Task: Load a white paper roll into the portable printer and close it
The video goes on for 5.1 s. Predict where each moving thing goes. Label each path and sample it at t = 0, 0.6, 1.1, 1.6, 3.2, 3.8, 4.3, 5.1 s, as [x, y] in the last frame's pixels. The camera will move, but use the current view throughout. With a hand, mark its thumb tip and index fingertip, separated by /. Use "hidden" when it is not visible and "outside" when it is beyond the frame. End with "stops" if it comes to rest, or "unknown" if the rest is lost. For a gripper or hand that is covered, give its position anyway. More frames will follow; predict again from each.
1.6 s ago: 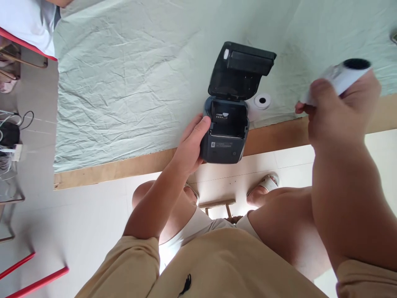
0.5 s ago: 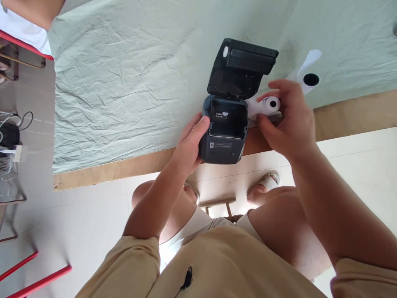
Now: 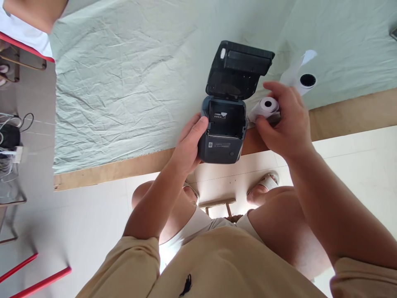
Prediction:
thick white paper roll with small core: [264, 109] [241, 116] [227, 129] [226, 146] [227, 131] [229, 140] [260, 105] [258, 103]
thin white paper roll with wide black core: [303, 85] [303, 85] [303, 85] [303, 85] [303, 85] [303, 85] [303, 85] [294, 92]
left hand: [206, 107]/[219, 118] [215, 118]/[218, 117] [221, 133]/[213, 105] [221, 139]/[212, 105] [194, 101]/[217, 122] [220, 113]/[222, 129] [207, 108]/[216, 122] [211, 109]/[217, 122]
right hand: [257, 122]/[255, 91] [241, 124]/[243, 110] [237, 137]/[234, 135] [247, 126]/[247, 97] [252, 127]/[261, 99] [234, 137]/[225, 117] [243, 117]/[246, 100] [280, 107]/[294, 74]

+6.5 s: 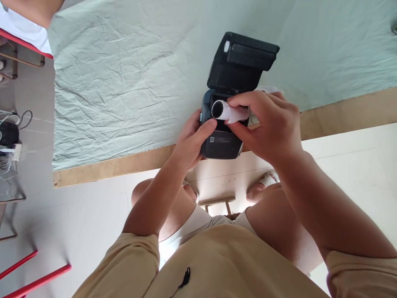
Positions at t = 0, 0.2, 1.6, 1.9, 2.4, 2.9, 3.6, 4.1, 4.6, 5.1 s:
thick white paper roll with small core: [264, 90] [264, 90] [264, 90] [264, 90] [264, 90] [264, 90] [264, 90] [260, 98] [279, 84] [234, 108]
thin white paper roll with wide black core: [230, 112] [237, 100] [224, 142] [226, 141] [220, 140] [229, 127] [328, 81] [308, 85] stops
left hand: [219, 112]/[218, 114] [219, 113]/[220, 116] [222, 116]/[217, 117] [205, 100]/[217, 111] [191, 99]/[209, 120] [212, 106]/[222, 121] [206, 99]/[219, 112] [205, 100]/[220, 114] [209, 107]/[219, 115] [219, 111]/[221, 112]
right hand: [234, 116]/[224, 113] [240, 109]/[234, 105] unknown

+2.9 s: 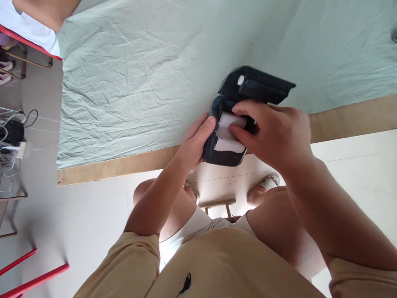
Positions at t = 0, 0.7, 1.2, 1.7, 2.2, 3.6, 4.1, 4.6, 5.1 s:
thick white paper roll with small core: [262, 101] [262, 101] [261, 101] [283, 89] [238, 110] [229, 142] [228, 143] [225, 141] [235, 125]
thin white paper roll with wide black core: [231, 128] [329, 85] [310, 89] stops
left hand: [214, 108]/[224, 123] [209, 101]/[221, 114] [208, 102]/[222, 116] [212, 109]/[221, 117] [222, 113]/[223, 114] [234, 136]/[219, 106] [217, 109]/[223, 109] [199, 101]/[209, 122] [224, 116]/[228, 117]
right hand: [235, 124]/[233, 114] [290, 91]/[314, 81] [250, 115]/[261, 83] [264, 117]/[289, 83] [242, 118]/[240, 112] [253, 127]/[255, 90] [233, 133]/[239, 98] [230, 138]/[245, 102] [244, 112]/[243, 114]

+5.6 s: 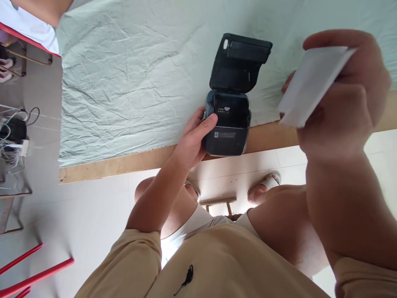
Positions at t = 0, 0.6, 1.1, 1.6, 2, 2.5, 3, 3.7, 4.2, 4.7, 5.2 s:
thick white paper roll with small core: [310, 87] [264, 98] stops
thin white paper roll with wide black core: [316, 86] [316, 86] [306, 93] [303, 88] [304, 88] [334, 75] [231, 109] [231, 118] [232, 127] [229, 141] [228, 140]
left hand: [221, 106]/[223, 109] [221, 108]/[222, 109] [222, 107]/[221, 109] [221, 109]/[222, 109] [220, 108]/[221, 109] [220, 109]/[222, 109] [225, 112]/[226, 110] [222, 110]/[226, 111] [232, 136]/[222, 111] [226, 120]/[223, 115] [207, 101]/[224, 112]
right hand: [286, 100]/[277, 60] [264, 114]/[273, 79] [286, 111]/[300, 81] [288, 109]/[301, 76] [290, 108]/[299, 73] [296, 105]/[344, 39] [243, 110]/[238, 120] [250, 110]/[236, 110] [262, 108]/[269, 72] [233, 128]/[254, 111] unknown

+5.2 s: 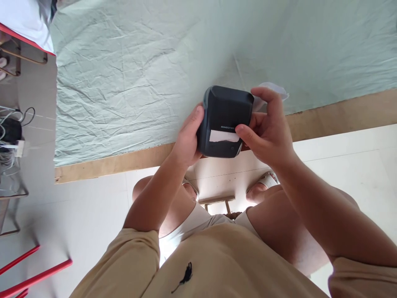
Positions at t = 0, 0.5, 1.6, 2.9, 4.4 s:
thick white paper roll with small core: [264, 94] [264, 94] [264, 94] [262, 96] [228, 127]
thin white paper roll with wide black core: [224, 137] [224, 123] hidden [316, 79] [316, 79]
left hand: [203, 98]/[220, 110] [193, 93]/[219, 117] [209, 101]/[220, 116] [208, 103]/[220, 114] [228, 134]/[215, 97]

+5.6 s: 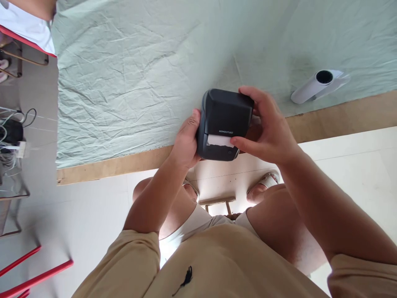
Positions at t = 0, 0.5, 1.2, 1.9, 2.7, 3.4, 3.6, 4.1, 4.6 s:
thick white paper roll with small core: [220, 142] [233, 123] [285, 89] [265, 97] stops
thin white paper roll with wide black core: [311, 87] [311, 87] [311, 87] [311, 85] [302, 86] [330, 69] [243, 109] [224, 126] [232, 141]
left hand: [191, 97]/[213, 118] [216, 106]/[222, 118] [211, 103]/[217, 118] [210, 103]/[220, 116] [208, 101]/[219, 113] [213, 104]/[220, 115] [221, 114]/[220, 115] [224, 122]/[219, 102] [231, 131]/[218, 104]

